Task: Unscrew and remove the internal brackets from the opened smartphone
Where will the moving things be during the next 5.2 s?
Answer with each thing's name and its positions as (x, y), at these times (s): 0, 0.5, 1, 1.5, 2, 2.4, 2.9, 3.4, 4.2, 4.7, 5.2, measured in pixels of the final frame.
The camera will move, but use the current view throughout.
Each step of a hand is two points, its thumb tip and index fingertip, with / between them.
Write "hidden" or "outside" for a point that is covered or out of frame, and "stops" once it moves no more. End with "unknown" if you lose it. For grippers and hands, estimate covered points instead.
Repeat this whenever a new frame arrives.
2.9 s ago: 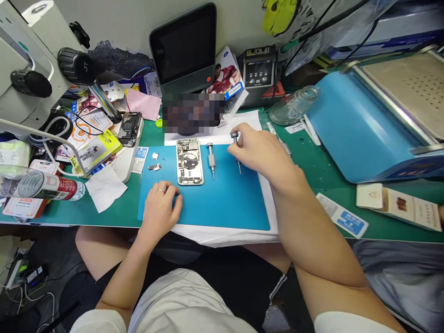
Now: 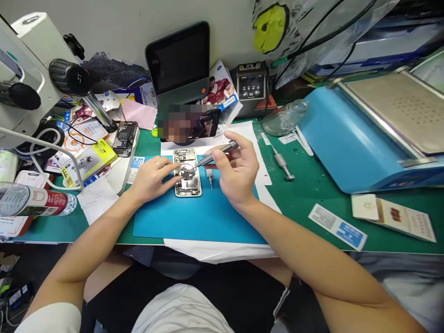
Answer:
dark gray precision screwdriver: (216, 154) (204, 162) (204, 162) (202, 163) (203, 163) (203, 163) (203, 164) (202, 164) (205, 162) stops
left hand: (181, 177)/(181, 166) (181, 181)/(186, 175) (183, 182)/(184, 180) (183, 181)/(184, 180) (184, 182)/(183, 181) (185, 183)/(184, 181) (185, 183)/(184, 182) (184, 183)/(184, 183) (183, 179)/(182, 178) stops
right hand: (213, 154)/(221, 133) (206, 160)/(213, 142) (206, 160)/(213, 142) (204, 161)/(211, 143) (205, 162)/(213, 143) (205, 163)/(213, 143) (205, 165)/(213, 146) (204, 166)/(213, 146) (200, 169)/(216, 142) stops

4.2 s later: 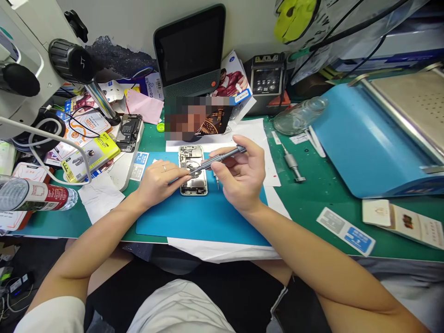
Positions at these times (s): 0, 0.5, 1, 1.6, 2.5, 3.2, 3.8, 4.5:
dark gray precision screwdriver: (217, 160) (216, 161) (217, 160) (217, 160) (217, 160) (204, 173) (201, 173) (196, 177)
left hand: (190, 177)/(189, 176) (191, 178)/(189, 176) (191, 178)/(189, 175) (190, 177)/(189, 175) (182, 171)/(181, 179) (186, 185)/(178, 187) stops
right hand: (211, 167)/(231, 139) (208, 168)/(229, 140) (210, 166)/(230, 140) (210, 166)/(229, 140) (216, 165)/(231, 136) (200, 178)/(200, 159) (198, 178)/(195, 160) (198, 183)/(192, 167)

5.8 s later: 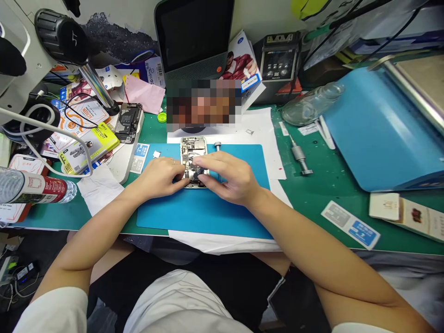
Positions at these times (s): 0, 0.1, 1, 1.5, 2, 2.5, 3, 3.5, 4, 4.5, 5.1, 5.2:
dark gray precision screwdriver: (198, 170) (197, 170) (196, 171) (196, 173) (195, 171) (199, 170) (207, 167) (186, 178) (210, 157) (226, 147) (219, 151) (219, 151)
left hand: (188, 179)/(180, 181) (188, 178)/(180, 181) (188, 178)/(181, 180) (189, 178)/(179, 180) (187, 178)/(178, 181) (188, 178)/(177, 182) (177, 161)/(174, 174) (165, 156)/(168, 167) (170, 156)/(176, 159) (188, 167)/(190, 158) (188, 168)/(191, 162) (188, 168)/(191, 164)
right hand: (199, 175)/(192, 161) (200, 175)/(191, 162) (199, 176)/(191, 166) (198, 179)/(187, 172) (200, 175)/(188, 169) (201, 174)/(192, 166) (201, 176)/(201, 159) (186, 183)/(190, 185) (204, 163)/(212, 148) (225, 149)/(235, 129) (221, 150)/(229, 133) (220, 151)/(229, 133)

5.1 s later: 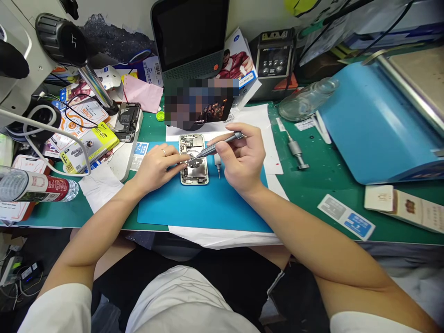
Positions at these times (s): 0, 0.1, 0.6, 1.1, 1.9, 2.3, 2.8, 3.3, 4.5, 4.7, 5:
left hand: (186, 165)/(189, 160) (186, 165)/(189, 161) (188, 165)/(188, 163) (187, 165)/(187, 164) (188, 166)/(188, 165) (188, 166)/(188, 164) (187, 164)/(186, 163) (187, 164)/(187, 163) (189, 164)/(187, 161) (189, 164)/(187, 161) (180, 167)/(179, 166)
right hand: (217, 147)/(225, 130) (217, 147)/(225, 130) (216, 148)/(223, 131) (213, 151)/(221, 133) (213, 151)/(221, 134) (213, 151)/(221, 134) (207, 154)/(219, 128) (206, 153)/(219, 132) (209, 153)/(224, 125) (209, 153)/(223, 125) (216, 153)/(232, 118)

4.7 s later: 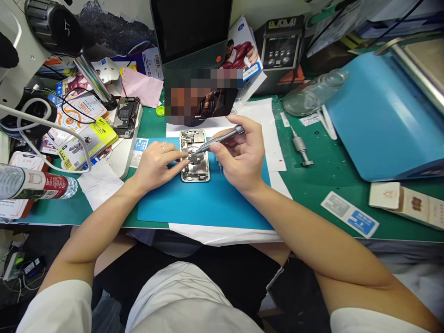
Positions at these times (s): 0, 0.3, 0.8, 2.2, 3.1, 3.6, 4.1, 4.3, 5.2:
left hand: (189, 160)/(188, 157) (180, 163)/(179, 162) (189, 178)/(168, 185) (189, 184)/(170, 185) stops
right hand: (211, 149)/(226, 119) (218, 148)/(235, 111) (202, 163)/(211, 140) (190, 170)/(185, 152) (189, 169)/(181, 153) (190, 168)/(181, 155) (190, 167)/(181, 157) (190, 168)/(179, 160) (190, 167)/(177, 157)

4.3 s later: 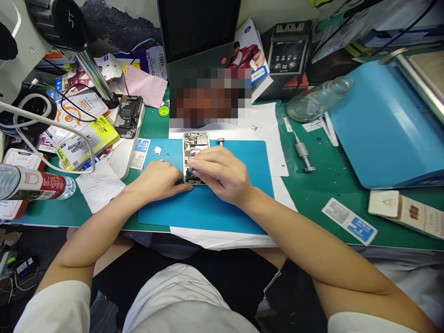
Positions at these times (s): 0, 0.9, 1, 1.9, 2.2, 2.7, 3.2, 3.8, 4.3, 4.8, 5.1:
dark gray precision screwdriver: (191, 169) hidden hidden hidden (257, 136) (242, 155) (242, 148) stops
silver precision screwdriver: (221, 144) (221, 144) (221, 144) (221, 144) (221, 144) (221, 144) (228, 158) (231, 161) (236, 152) (256, 132) (250, 133)
right hand: (195, 171)/(185, 163) (195, 171)/(184, 161) (194, 171)/(183, 161) (199, 171)/(193, 163) (245, 129)/(242, 112) (233, 141)/(225, 136) (219, 145)/(220, 141) (221, 146)/(220, 143) (227, 138)/(226, 137) (245, 122)/(241, 111) (236, 127)/(237, 116)

